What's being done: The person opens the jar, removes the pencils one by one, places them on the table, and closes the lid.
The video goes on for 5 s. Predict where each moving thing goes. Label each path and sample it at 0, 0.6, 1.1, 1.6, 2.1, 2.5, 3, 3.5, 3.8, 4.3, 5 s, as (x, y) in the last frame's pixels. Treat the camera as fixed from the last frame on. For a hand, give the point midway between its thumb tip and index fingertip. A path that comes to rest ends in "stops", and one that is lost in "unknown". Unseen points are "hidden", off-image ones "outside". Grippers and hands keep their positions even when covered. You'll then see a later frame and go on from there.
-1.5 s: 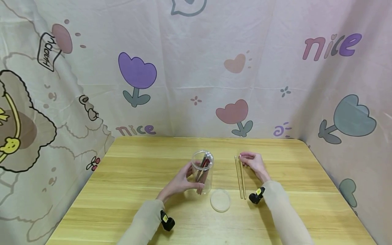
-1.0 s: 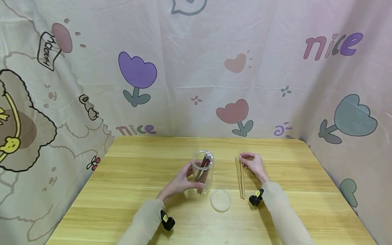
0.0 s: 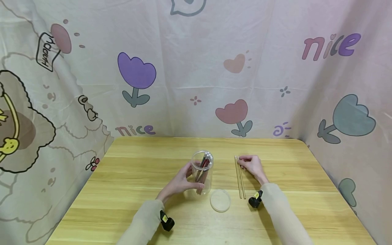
right hand: (235, 161) (235, 160) (235, 161) (235, 160) (238, 159) (238, 153) (233, 148) (227, 146) (222, 150) (212, 160) (205, 162)

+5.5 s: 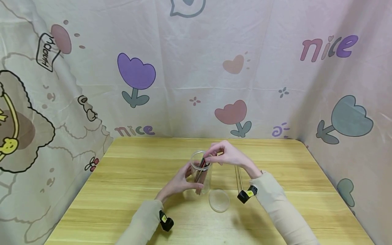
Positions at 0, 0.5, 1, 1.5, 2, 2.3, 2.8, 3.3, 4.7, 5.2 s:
dark blue pencil: hidden hidden hidden hidden hidden (200, 169) (202, 163) (203, 160) (216, 147) (229, 143)
right hand: (202, 160) (200, 161) (198, 158) (197, 157) (196, 159) (198, 155) (203, 148) (207, 142) (229, 133) (245, 128)

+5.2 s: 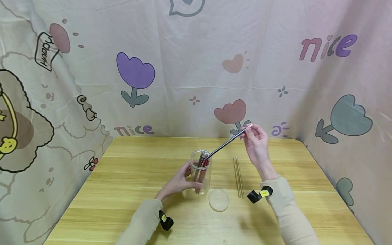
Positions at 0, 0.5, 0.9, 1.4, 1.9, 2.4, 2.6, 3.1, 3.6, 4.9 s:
dark blue pencil: (228, 142) (237, 144) (243, 153) (249, 161) (248, 166) (248, 170) (247, 172) (245, 174) (245, 177) (243, 177)
right hand: (245, 127) (253, 126) (251, 132) (247, 138) (243, 145) (241, 150) (240, 151) (238, 154) (238, 157) (237, 160)

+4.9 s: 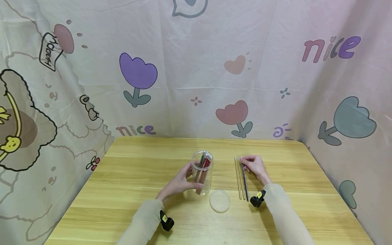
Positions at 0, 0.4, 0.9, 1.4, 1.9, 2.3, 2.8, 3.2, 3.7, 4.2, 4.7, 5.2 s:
right hand: (238, 161) (238, 161) (237, 161) (237, 162) (238, 162) (239, 160) (239, 155) (232, 150) (220, 151) (212, 155) (207, 154) (204, 155)

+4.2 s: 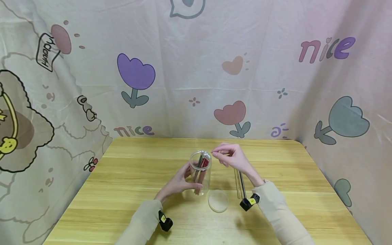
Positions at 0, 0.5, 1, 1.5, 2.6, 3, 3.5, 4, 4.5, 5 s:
right hand: (210, 155) (205, 154) (202, 155) (200, 157) stops

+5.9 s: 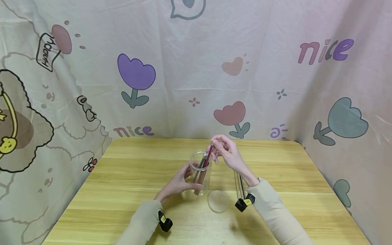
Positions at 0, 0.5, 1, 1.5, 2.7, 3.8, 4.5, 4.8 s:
red pencil: (206, 161) (207, 160) (210, 152) (225, 148) (248, 160) (249, 176) (247, 178) (246, 178)
right hand: (208, 144) (208, 144) (218, 142) (242, 132) (258, 142) (246, 156) (240, 160) (240, 161)

